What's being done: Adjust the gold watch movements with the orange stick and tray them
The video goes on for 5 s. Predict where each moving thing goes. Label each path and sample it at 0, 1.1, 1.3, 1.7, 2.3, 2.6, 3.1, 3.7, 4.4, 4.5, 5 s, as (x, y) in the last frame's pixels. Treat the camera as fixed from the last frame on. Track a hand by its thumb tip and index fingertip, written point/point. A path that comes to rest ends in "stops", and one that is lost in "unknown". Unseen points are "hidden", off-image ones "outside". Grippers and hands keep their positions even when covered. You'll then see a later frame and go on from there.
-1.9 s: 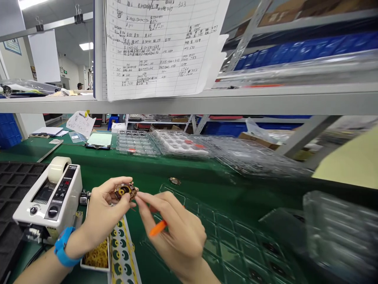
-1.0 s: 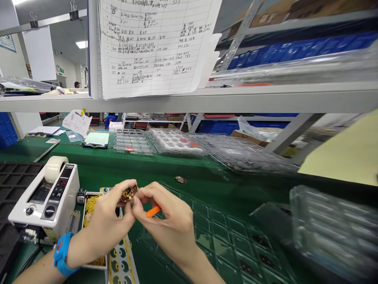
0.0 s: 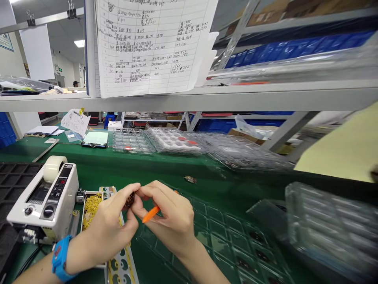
orange plastic stick: (151, 215) (197, 196) (168, 188) (116, 202) (110, 208) (149, 205) outside outside (161, 199) (151, 200) (149, 203)
gold watch case: (129, 200) (123, 189) (101, 172) (89, 167) (96, 171) (100, 174) (104, 172) (111, 178) (112, 182) (109, 179) (110, 176)
yellow adhesive backing strip: hidden (152, 184) (138, 181) hidden hidden hidden hidden hidden hidden hidden hidden
small dark disc with flex cable: hidden hidden hidden hidden hidden hidden hidden outside (132, 185) (124, 180) (125, 182)
left hand: (129, 207)/(141, 185) (127, 201)/(130, 177) (110, 182)/(106, 161) (95, 177)/(92, 155) (100, 182)/(102, 159) (108, 183)/(107, 161) (110, 182)/(111, 159) (120, 185)/(118, 165) (121, 188)/(124, 172) (118, 185)/(122, 179) (120, 186)/(127, 187)
right hand: (140, 190)/(138, 202) (163, 184)/(167, 197) (142, 185)/(145, 192) (102, 208)/(108, 210) (99, 209)/(105, 216) (133, 201)/(135, 211) outside outside (139, 183)/(129, 191) (130, 182)/(118, 190) (125, 186)/(117, 186)

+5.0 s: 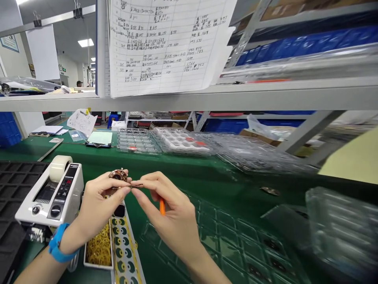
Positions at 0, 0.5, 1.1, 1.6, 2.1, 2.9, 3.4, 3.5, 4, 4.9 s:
orange plastic stick: (162, 207) (172, 210) (177, 192) (174, 194) (165, 200) (158, 212) (163, 222) (163, 223) (162, 225) (158, 220)
gold watch case: (119, 177) (121, 179) (135, 185) (135, 187) (131, 185) (130, 188) (131, 193) (131, 193) (130, 196) (129, 192)
left hand: (129, 188)/(137, 189) (132, 189)/(138, 190) (135, 194)/(140, 169) (134, 197)/(142, 171) (136, 189)/(141, 179) (127, 188)/(129, 192) (141, 193)/(132, 186) (141, 194)/(134, 185) (133, 197)/(138, 188) (132, 194)/(131, 190)
right hand: (135, 187)/(127, 187) (140, 187)/(132, 191) (143, 185)/(141, 195) (142, 184)/(142, 196) (138, 186)/(140, 197) (139, 189)/(140, 188) (141, 193)/(135, 192) (141, 193)/(136, 192) (141, 195)/(132, 195) (138, 190)/(135, 194)

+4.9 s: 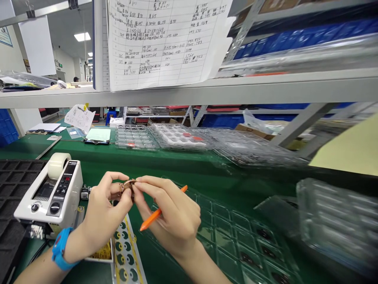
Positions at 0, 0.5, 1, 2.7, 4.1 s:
orange plastic stick: (157, 214) (170, 214) (162, 211) (169, 180) (177, 197)
gold watch case: (128, 188) (121, 191) (121, 191) (144, 174) (136, 194)
left hand: (131, 190)/(130, 185) (132, 192)/(126, 189) (133, 195)/(129, 192) (56, 237)/(56, 249) (128, 193)/(121, 209)
right hand: (137, 186)/(134, 189) (139, 189)/(135, 194) (135, 191)/(144, 209) (149, 183)/(148, 177) (148, 191)/(144, 204)

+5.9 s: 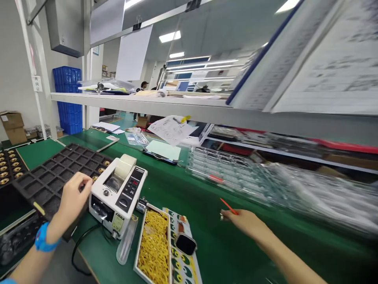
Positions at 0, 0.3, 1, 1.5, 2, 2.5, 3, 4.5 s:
orange plastic stick: (229, 207) (207, 191) hidden hidden hidden hidden outside hidden
gold watch case: (223, 215) (202, 210) (359, 242) stops
gold watch case: hidden hidden (234, 204) (251, 203) (248, 208) (248, 210) (247, 212) (240, 221)
yellow adhesive backing strip: hidden hidden hidden (245, 205) (242, 209) (243, 212) hidden (237, 217)
left hand: (89, 181)/(93, 186) (93, 188)/(92, 183) (243, 207)/(220, 201) (248, 205)/(257, 181) (241, 205)/(255, 180) (266, 219)/(248, 187) (251, 211)/(255, 195) (276, 232)/(258, 214)
right hand: (217, 202)/(223, 218) (197, 189)/(195, 194) unknown

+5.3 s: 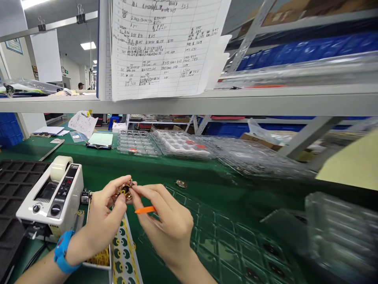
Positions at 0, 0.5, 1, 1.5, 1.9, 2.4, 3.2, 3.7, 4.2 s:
orange plastic stick: (146, 210) (152, 207) (126, 194) (136, 212) (146, 205) (142, 210) (124, 224) (123, 224) (268, 278)
gold watch case: (125, 192) (126, 186) (108, 171) (117, 176) (118, 177) (115, 176) (115, 179) (119, 181) (126, 186)
left hand: (125, 194)/(133, 178) (123, 189)/(130, 174) (106, 171)/(109, 160) (116, 177)/(119, 166) (118, 178)/(120, 166) (119, 177)/(118, 164) (121, 179)/(117, 167) (129, 182)/(121, 171) (135, 188)/(129, 175)
right hand: (135, 191)/(131, 190) (137, 197)/(137, 207) (116, 191)/(119, 198) (127, 191)/(125, 195) (131, 187)/(128, 189) (134, 188)/(130, 193) (117, 202)/(109, 202) (117, 204)/(113, 201) (266, 276)/(256, 276)

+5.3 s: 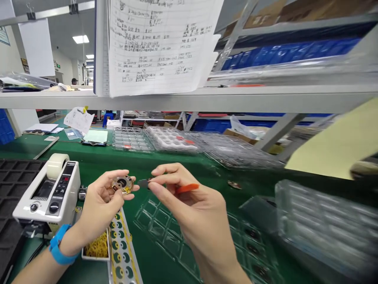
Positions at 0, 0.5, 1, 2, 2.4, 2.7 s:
orange plastic stick: (187, 189) (152, 183) (148, 185) (138, 180) (147, 231) (145, 208)
small dark disc with flex cable: (144, 183) (121, 182) (121, 183) hidden hidden hidden
left hand: (128, 191)/(130, 174) (125, 192)/(129, 173) (127, 191)/(128, 172) (124, 180)/(127, 176) (119, 181)/(117, 184) (129, 184)/(125, 177)
right hand: (149, 182)/(148, 189) (128, 180)/(127, 189) (127, 180)/(126, 187) (130, 178)/(130, 184) (129, 188)/(125, 190) (131, 182)/(126, 181)

